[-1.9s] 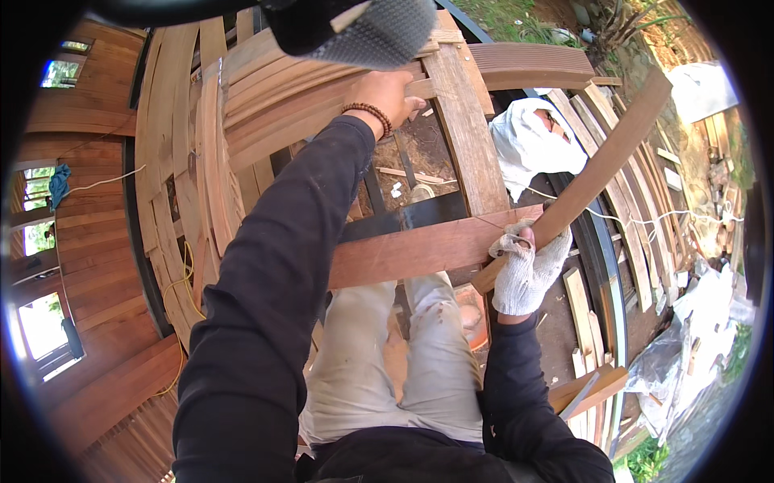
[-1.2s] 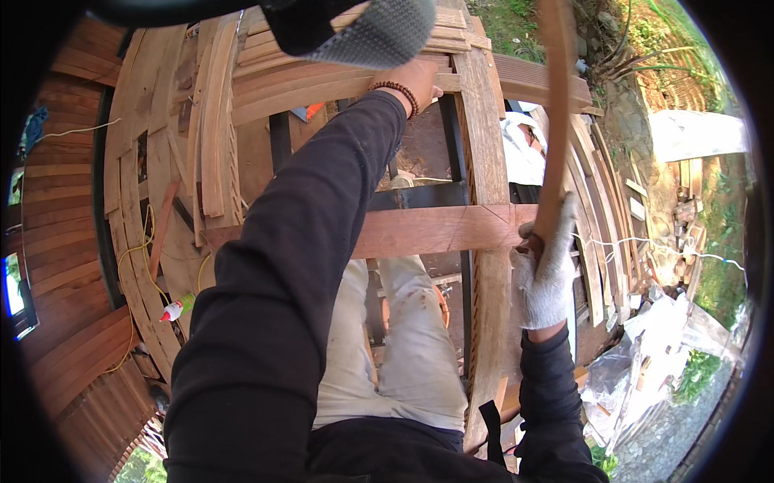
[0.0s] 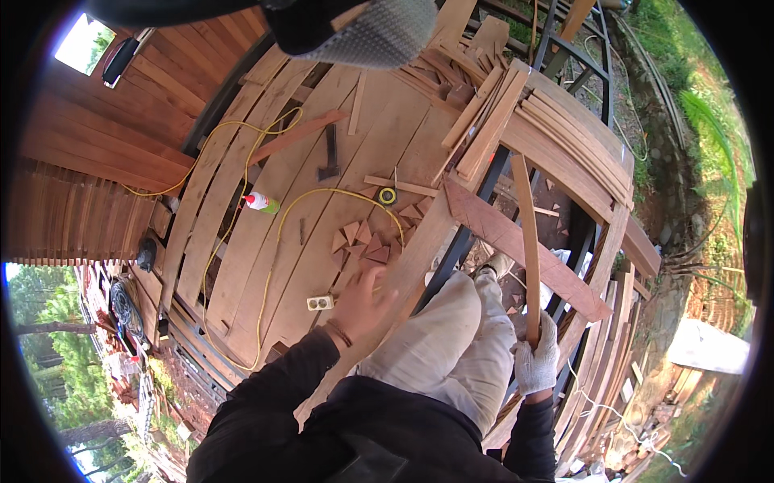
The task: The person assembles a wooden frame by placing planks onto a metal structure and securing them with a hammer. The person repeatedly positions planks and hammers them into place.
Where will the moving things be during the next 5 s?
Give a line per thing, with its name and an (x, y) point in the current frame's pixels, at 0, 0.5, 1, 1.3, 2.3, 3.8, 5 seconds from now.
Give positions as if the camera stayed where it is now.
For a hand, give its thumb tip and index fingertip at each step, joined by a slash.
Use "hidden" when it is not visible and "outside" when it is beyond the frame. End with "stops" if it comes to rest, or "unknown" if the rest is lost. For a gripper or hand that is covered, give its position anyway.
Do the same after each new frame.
short light wooden slat: (530, 242) (525, 190) (363, 174) (354, 176) (579, 144) (499, 196) (479, 193)
black-handled hatchet: (331, 153) (331, 153) (331, 153) (331, 153) (361, 206) (355, 222) (613, 260)
left hand: (394, 291)/(385, 269) (369, 243)/(364, 240) (418, 317)/(396, 284) (420, 321)/(400, 290) (364, 227)/(355, 229) (339, 234)/(343, 224) (574, 204)/(583, 190)
right hand: (525, 344)/(540, 310) (535, 297)/(541, 259) (359, 176)/(358, 168) (341, 170)/(352, 174) (522, 229)/(523, 222) (533, 275)/(529, 256) (603, 272)/(603, 266)

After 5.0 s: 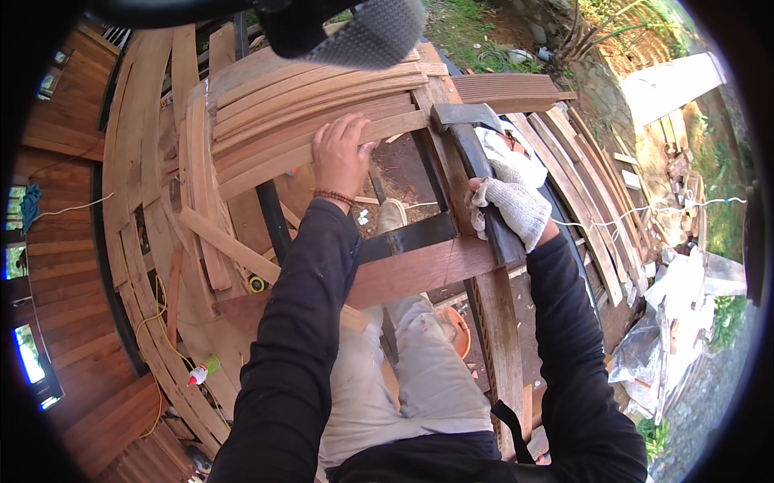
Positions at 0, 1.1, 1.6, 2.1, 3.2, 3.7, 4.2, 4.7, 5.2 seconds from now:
black-handled hatchet: (473, 159) (468, 114) (464, 126) (427, 180) (423, 171) (428, 165) (468, 156) (466, 142) (464, 142)
left hand: (371, 144)/(364, 120) (402, 133)/(383, 121) (408, 132)/(391, 118) (391, 136)/(386, 118) (384, 133)/(384, 115) (382, 130)/(382, 111) (390, 124)/(382, 105) (393, 119)/(381, 102) (393, 114)/(380, 100)
right hand: (470, 191)/(468, 178) (500, 156)/(491, 115) (499, 167)/(492, 120) (473, 232)/(483, 177) (469, 220)/(468, 159) (471, 211)/(468, 152) (512, 199)/(519, 141) (506, 187)/(512, 128) (504, 190)/(512, 133)

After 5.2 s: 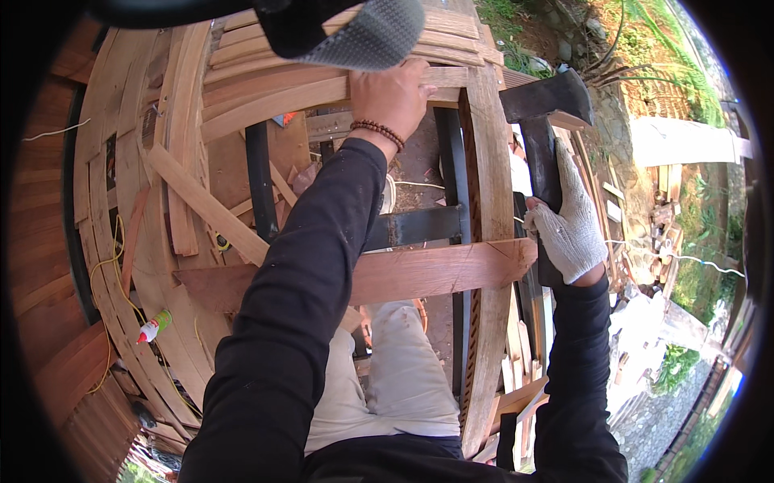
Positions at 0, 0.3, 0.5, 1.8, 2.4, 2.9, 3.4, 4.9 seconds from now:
black-handled hatchet: (542, 155) (542, 142) (539, 136) (513, 149) (505, 147) (508, 148) (505, 146) (500, 170)
long light wooden plank: (329, 91) (333, 91) (335, 91) (335, 94) (321, 97) (312, 97) (309, 95) (310, 104)
left hand: (432, 87)/(421, 68) (431, 88)/(420, 70) (431, 87)/(420, 70) (437, 93)/(422, 76) (455, 95)/(415, 86) (449, 97)/(406, 90) (466, 94)/(418, 101) (434, 106)/(397, 106)
right hand: (534, 205)/(555, 150) (534, 192)/(556, 135) (529, 177)/(549, 124) (500, 187)/(516, 142) (487, 183)/(521, 140) (487, 177)/(523, 138) (484, 176)/(518, 143) (472, 206)/(500, 165)

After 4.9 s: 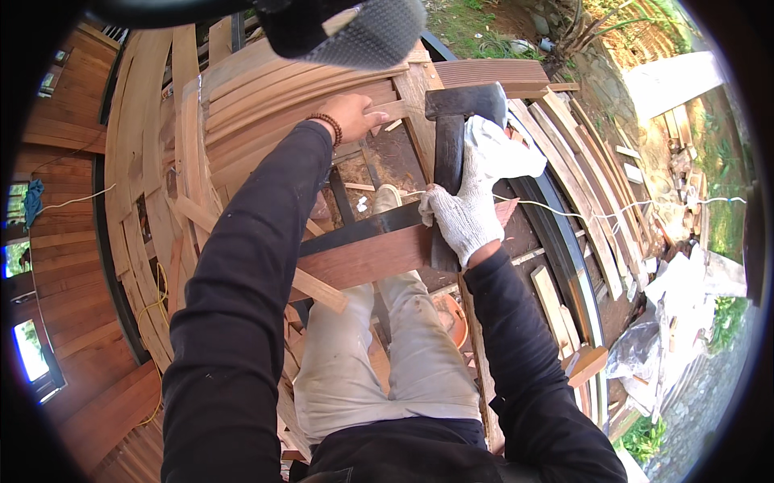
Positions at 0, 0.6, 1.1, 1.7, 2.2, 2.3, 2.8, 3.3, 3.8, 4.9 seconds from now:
black-handled hatchet: (450, 152) (422, 150) (483, 118) (443, 110) (436, 116) (432, 115) (436, 113) (408, 178) (424, 158) (403, 150)
long light wooden plank: (287, 142) (290, 144) (294, 143) (294, 145) (296, 144) stops
left hand: (385, 116)/(358, 125) (371, 122)/(348, 116) (379, 114)/(351, 87) (381, 126)/(365, 92) (375, 126)/(367, 92) (374, 126)/(367, 92) (373, 125)/(365, 91) (369, 126)/(356, 106) (376, 123)/(367, 100) (371, 123)/(368, 102)
right hand: (428, 190)/(454, 148) (399, 189)/(443, 138) (489, 172)/(495, 125) (473, 103)/(465, 91) (468, 105)/(457, 93) (467, 105)/(456, 91) (466, 101)/(459, 89) (384, 218)/(400, 191) (392, 178)/(400, 170) (387, 175)/(394, 163)

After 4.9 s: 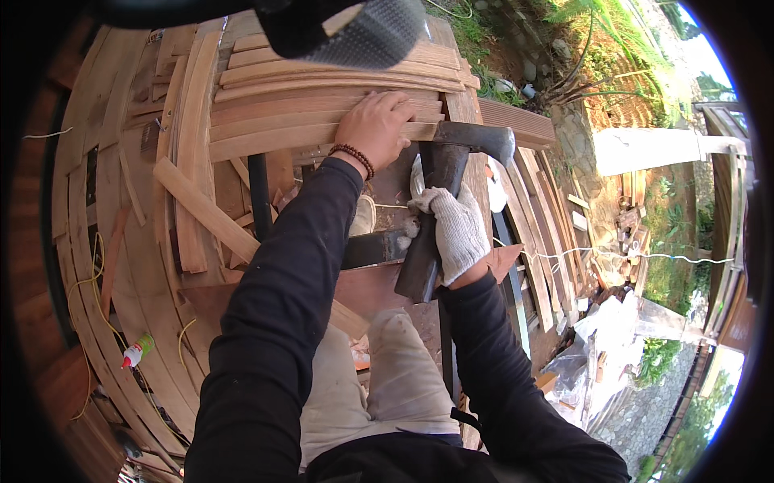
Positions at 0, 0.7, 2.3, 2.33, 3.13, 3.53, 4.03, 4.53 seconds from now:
black-handled hatchet: (447, 179) (457, 184) (500, 138) (497, 136) (485, 139) (516, 255) (513, 300) (500, 290)
left hand: (404, 137)/(409, 115) (406, 138)/(411, 118) (420, 137)/(423, 130) (419, 137)/(423, 130) (416, 135)/(419, 128) (415, 139)/(419, 128) (413, 139)/(419, 127) (409, 149)/(414, 125)
right hand: (426, 199)/(431, 188) (435, 203)/(433, 198) (504, 172)/(497, 151) (504, 166)/(496, 145) (500, 166)/(484, 135) (498, 290)/(520, 251) (487, 324)/(504, 301) (474, 320)/(492, 297)

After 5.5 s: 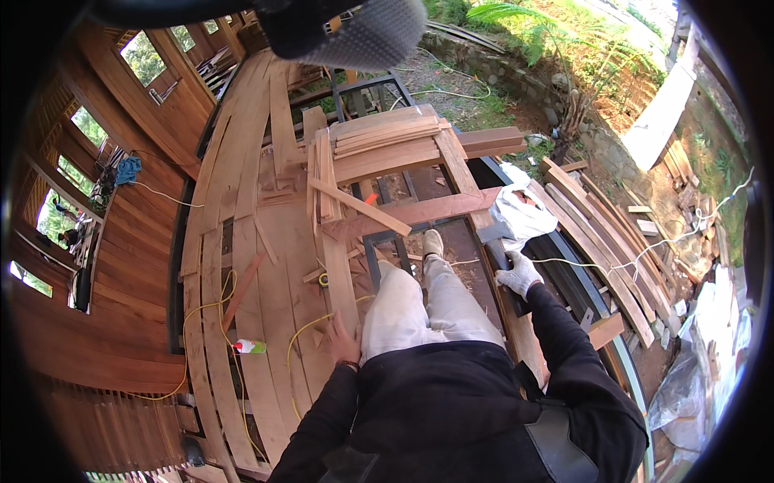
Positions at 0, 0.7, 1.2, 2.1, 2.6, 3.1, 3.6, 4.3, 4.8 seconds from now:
left hand: (359, 328)/(335, 310) (360, 324)/(339, 308) (344, 316)/(330, 300) (317, 366)/(305, 356) (322, 359)/(311, 350) (323, 365)/(311, 358) (338, 349)/(326, 343) (328, 367)/(318, 361) (330, 367)/(321, 362)
right hand: (498, 278)/(505, 258) (498, 284)/(512, 266) (488, 284)/(508, 254) (495, 288)/(514, 254) (493, 285)/(513, 255) (492, 255)/(513, 223) (410, 302)/(406, 293) (420, 273)/(417, 262) (444, 261)/(446, 250)

